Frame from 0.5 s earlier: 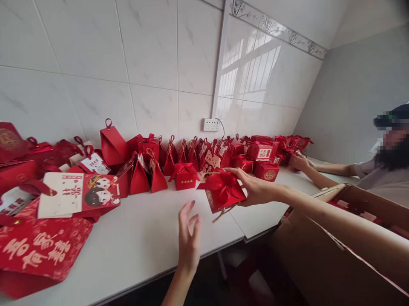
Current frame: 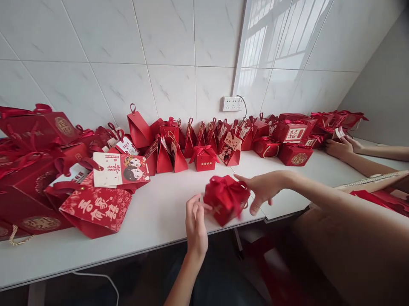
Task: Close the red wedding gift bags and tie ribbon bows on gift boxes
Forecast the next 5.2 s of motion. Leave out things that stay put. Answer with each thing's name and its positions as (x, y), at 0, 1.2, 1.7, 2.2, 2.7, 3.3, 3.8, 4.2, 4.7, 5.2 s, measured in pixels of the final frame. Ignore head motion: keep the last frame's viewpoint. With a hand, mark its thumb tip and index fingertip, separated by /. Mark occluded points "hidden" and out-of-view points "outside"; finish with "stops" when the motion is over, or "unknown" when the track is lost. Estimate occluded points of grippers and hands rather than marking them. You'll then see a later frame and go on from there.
red gift box with satin ribbon bow and gold cord handle: (226, 201) (217, 197) (217, 198) (214, 203) (214, 206) (217, 210) (214, 213) stops
right hand: (251, 214)/(232, 172) (289, 171)/(297, 184) (228, 180)/(228, 179) (229, 197)/(241, 198) (234, 189)/(247, 196) (232, 188)/(232, 196) (212, 190)/(209, 196) (212, 187)/(205, 190) stops

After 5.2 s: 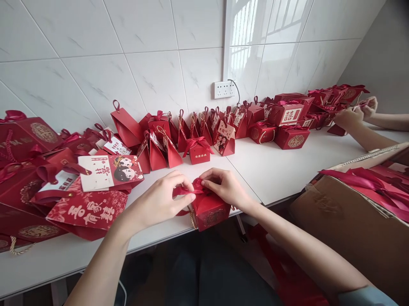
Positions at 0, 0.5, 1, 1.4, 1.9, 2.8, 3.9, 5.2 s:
left hand: (192, 190)/(191, 193) (193, 180)/(191, 187) (204, 173)/(201, 173) (202, 185)/(203, 186) (203, 180)/(201, 185) (204, 179)/(202, 183) (195, 193)/(194, 197) (191, 191)/(191, 201)
right hand: (202, 182)/(199, 182) (203, 181)/(199, 180) (204, 184)/(209, 172) (208, 180)/(215, 173) (207, 180)/(212, 174) (209, 193)/(208, 190) (235, 190)/(223, 194) (223, 190)/(232, 202)

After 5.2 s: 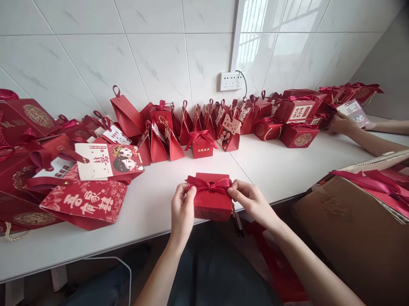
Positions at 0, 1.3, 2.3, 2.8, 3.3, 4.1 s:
red gift box with satin ribbon bow and gold cord handle: (212, 196) (216, 203) (218, 202) (216, 203) stops
left hand: (194, 185)/(193, 196) (212, 192)/(220, 186) (211, 192)/(222, 185) (209, 192)/(223, 185) (209, 192)/(223, 185) (206, 194)/(223, 189)
right hand: (228, 186)/(236, 199) (216, 171)/(215, 169) (234, 202)/(240, 229) (219, 223)/(225, 244) (247, 201)/(262, 219) (245, 166)/(243, 179)

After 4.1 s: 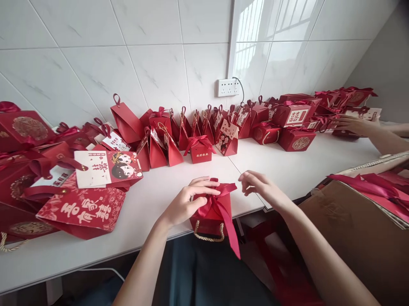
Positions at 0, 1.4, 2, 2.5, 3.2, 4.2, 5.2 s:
red gift box with satin ribbon bow and gold cord handle: (212, 210) (210, 203) (212, 201) (214, 201) (212, 202) (212, 202) (212, 193)
left hand: (204, 200)/(221, 195) (190, 205)/(186, 228) (203, 222)/(202, 242) (208, 221)/(217, 254) (191, 178)/(184, 195) (189, 192)/(188, 208) (195, 193)/(195, 197)
right hand: (243, 171)/(242, 184) (233, 179)/(242, 202) (223, 181)/(234, 196) (228, 183)/(235, 196) (225, 182)/(235, 196) (228, 182)/(242, 196) (220, 214)/(232, 166)

